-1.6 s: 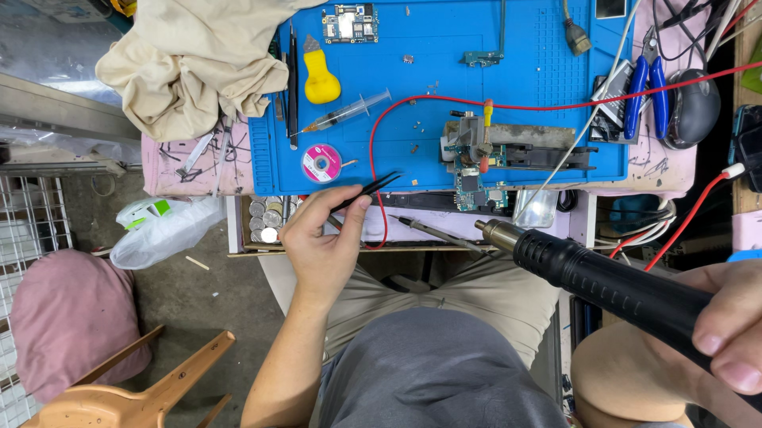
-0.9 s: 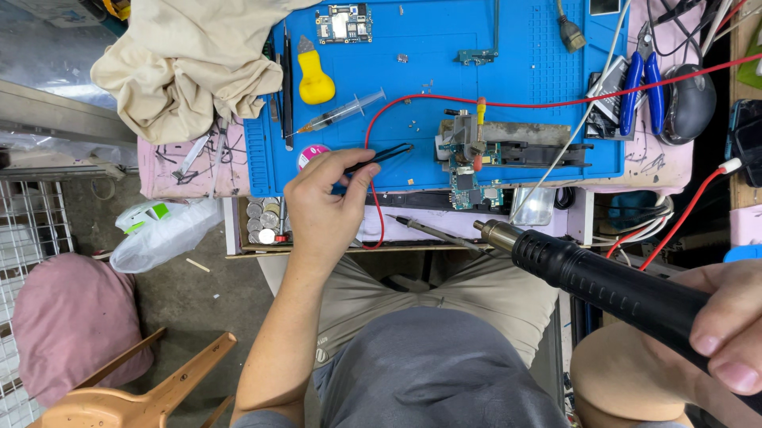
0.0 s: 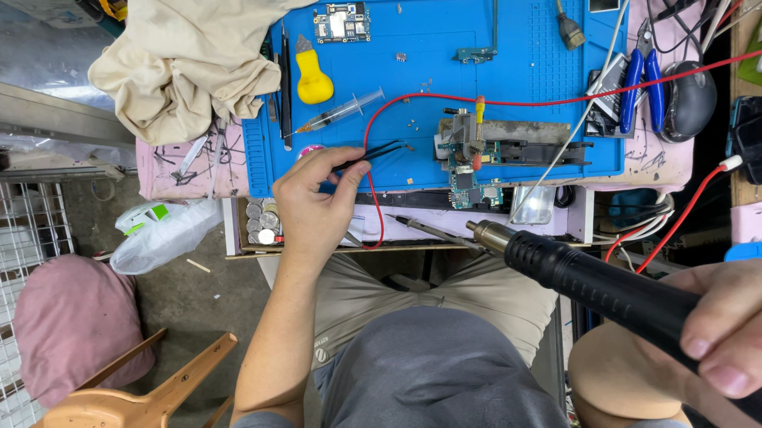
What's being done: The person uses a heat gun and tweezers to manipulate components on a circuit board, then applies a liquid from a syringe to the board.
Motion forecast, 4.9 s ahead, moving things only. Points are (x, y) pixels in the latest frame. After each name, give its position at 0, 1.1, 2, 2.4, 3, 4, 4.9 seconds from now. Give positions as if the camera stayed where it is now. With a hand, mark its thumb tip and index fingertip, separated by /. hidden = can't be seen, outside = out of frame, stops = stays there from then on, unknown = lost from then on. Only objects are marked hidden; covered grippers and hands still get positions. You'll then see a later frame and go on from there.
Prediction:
black heat gun: (619, 292) (561, 296) (529, 266) (492, 285) (502, 280) (503, 269) (521, 288)
black tweezers: (369, 156) (371, 175) (382, 191) (381, 190) (384, 189) (386, 190) (343, 222)
tiny oblong metal component: (411, 147) (404, 161) (408, 175) (409, 175) (411, 174) (414, 174) hidden
left hand: (365, 164)/(358, 150) (360, 183)/(355, 180) (369, 201)/(367, 198) (369, 199)/(368, 196) (370, 201)/(372, 198) (371, 200)/(374, 198) (334, 233)/(329, 230)
right hand: (695, 346)/(709, 368) (702, 412)/(692, 370) (666, 407)/(648, 341) (555, 396)/(566, 357) (638, 418)/(582, 347) (645, 413)/(595, 342) (589, 396)/(624, 363)

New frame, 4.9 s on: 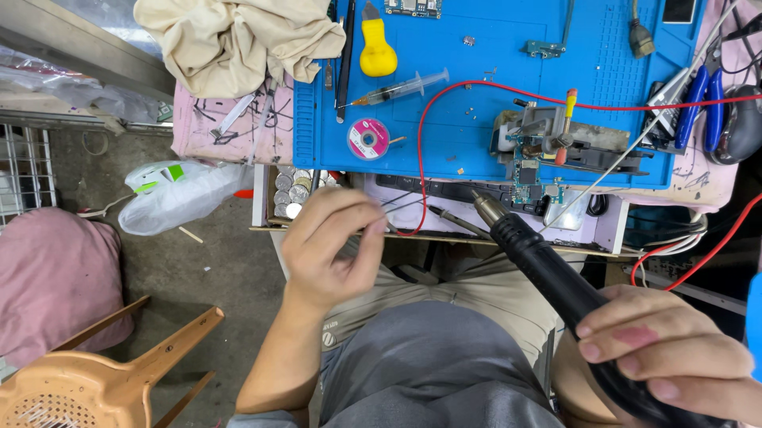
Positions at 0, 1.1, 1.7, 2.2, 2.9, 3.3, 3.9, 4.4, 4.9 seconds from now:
black heat gun: (562, 290) (584, 297) (603, 310) (605, 338) outside outside outside (702, 398) (626, 292)
black tweezers: (391, 204) hidden hidden hidden (276, 365) (269, 299) (262, 276) (283, 287) (392, 140)
left hand: (377, 215)/(377, 211) outside outside outside (270, 361)/(248, 343) (253, 292)/(250, 278) (248, 280)/(250, 271) (293, 295)/(272, 282) (400, 142)/(376, 125)
right hand: (633, 402)/(669, 372) (671, 391)/(672, 367) (713, 421)/(696, 383) outside outside outside outside outside (755, 380)/(740, 367)

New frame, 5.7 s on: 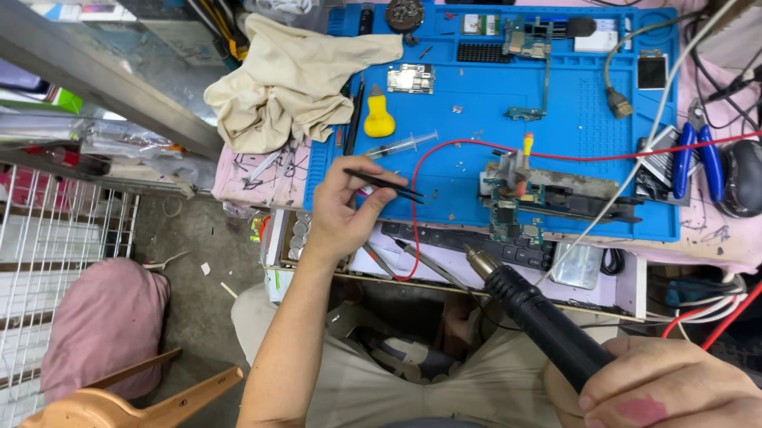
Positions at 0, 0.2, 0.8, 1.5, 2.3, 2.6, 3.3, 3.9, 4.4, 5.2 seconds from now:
black heat gun: (562, 340) (553, 335) (546, 325) (546, 313) (538, 306) (541, 311) (534, 309) (532, 309) (529, 304) (524, 301)
black tweezers: (383, 183) (386, 183) (389, 184) (411, 203) (409, 202) (407, 201) (404, 201) (404, 202) (405, 203) (397, 199)
left hand: (390, 190)/(374, 169) (395, 190)/(382, 168) (397, 189)/(384, 174) (412, 206)/(407, 197) (415, 208)/(403, 195) (415, 209)/(402, 194) (415, 209)/(405, 197) (413, 208)/(402, 196) (412, 207)/(401, 197) (400, 206)/(392, 193)
right hand: outside/(641, 427) outside/(615, 415) (623, 427)/(631, 406) (634, 416)/(626, 392) (635, 395)/(629, 382) (626, 402)/(622, 384) (612, 403)/(604, 379) (613, 401)/(601, 377) (603, 392)/(601, 371) (605, 389)/(598, 363)

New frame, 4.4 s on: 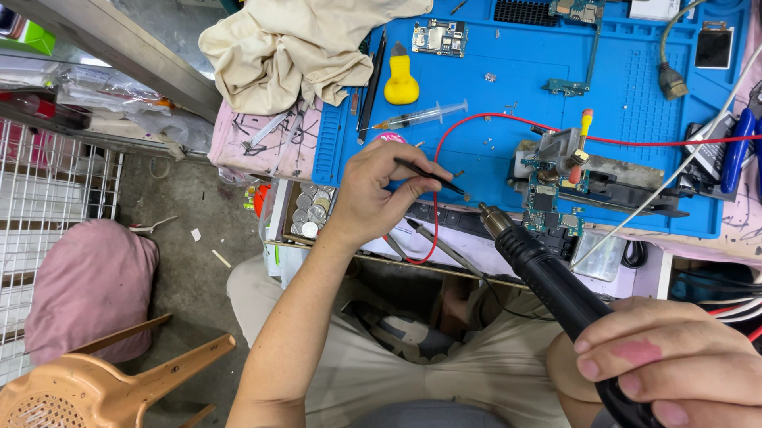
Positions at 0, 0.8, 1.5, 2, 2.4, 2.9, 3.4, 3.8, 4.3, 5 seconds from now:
right hand: (649, 401)/(649, 378) (650, 396)/(644, 368) (648, 405)/(644, 383) (639, 409)/(641, 383) (642, 408)/(638, 384) (645, 411)/(637, 384) (640, 410)/(635, 385) stops

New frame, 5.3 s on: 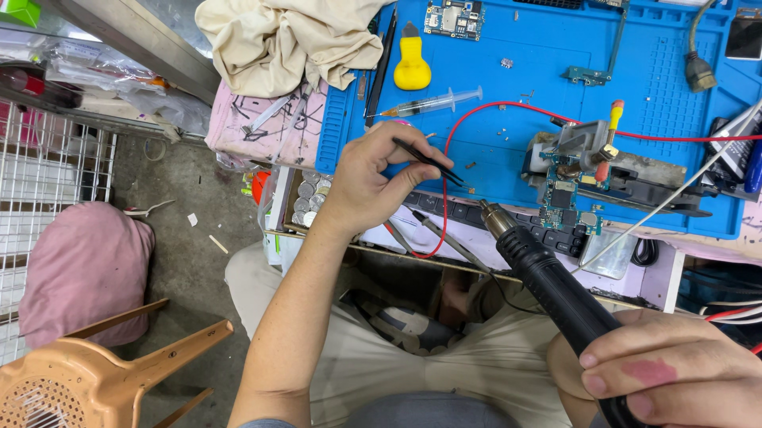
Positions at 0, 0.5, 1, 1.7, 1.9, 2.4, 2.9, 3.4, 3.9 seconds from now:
black heat gun: (567, 303) (566, 303) (567, 304) (566, 309) (567, 309) (568, 309) (570, 310) (571, 316) (624, 352)
black tweezers: (427, 160) (428, 161) (422, 150) (423, 149) (424, 150) (423, 152) (422, 154) (403, 138) (403, 136)
tiny square component: (472, 190) (472, 190) (471, 166) (469, 169) (469, 171) (469, 173) (467, 177) (452, 156) (453, 153)
left hand: (434, 170)/(424, 153) (436, 170)/(428, 153) (431, 158)/(421, 142) (431, 156)/(423, 136) (431, 159)/(423, 138) (432, 157)/(423, 139) (431, 163)/(422, 142) (415, 142)/(397, 124) (416, 139)/(399, 123)
right hand: (641, 419)/(653, 392) (648, 422)/(653, 393) (654, 427)/(655, 393) (644, 420)/(655, 400) (643, 423)/(656, 400) (644, 425)/(655, 404) (643, 427)/(658, 405) outside/(667, 417) (652, 416)/(640, 409)

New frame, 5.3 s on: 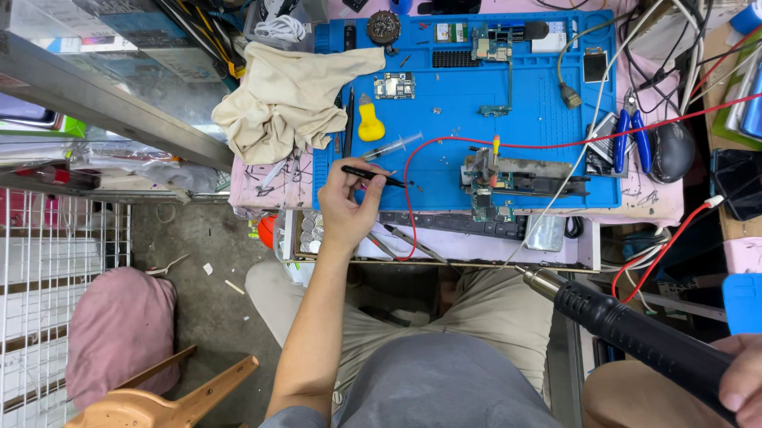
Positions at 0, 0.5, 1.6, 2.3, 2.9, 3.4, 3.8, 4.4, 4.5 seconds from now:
black heat gun: (643, 341) (638, 341) (623, 338) (621, 338) (624, 338) (623, 338) (623, 337) (610, 321) (582, 310)
black tweezers: (374, 176) (379, 180) (394, 190) (392, 184) (399, 186) (397, 186) (396, 186) (420, 213) (419, 214)
tiny square component: (411, 182) (418, 181) (418, 181) (418, 181) (418, 181) (418, 181) (418, 181) (439, 205) (439, 206)
left hand: (382, 176)/(368, 165) (386, 180)/(374, 169) (403, 191)/(396, 183) (400, 187)/(391, 177) (407, 189)/(399, 179) (405, 188)/(396, 179) (404, 188)/(396, 179) (426, 219)/(426, 208) (426, 219)/(426, 207)
right hand: (752, 398)/outside (725, 411)/(739, 417) (759, 421)/(743, 414) (748, 424)/(742, 411) (745, 425)/(744, 413) (743, 424)/(740, 411) (738, 423)/(737, 410) (758, 426)/(730, 397) (739, 427)/(685, 381)

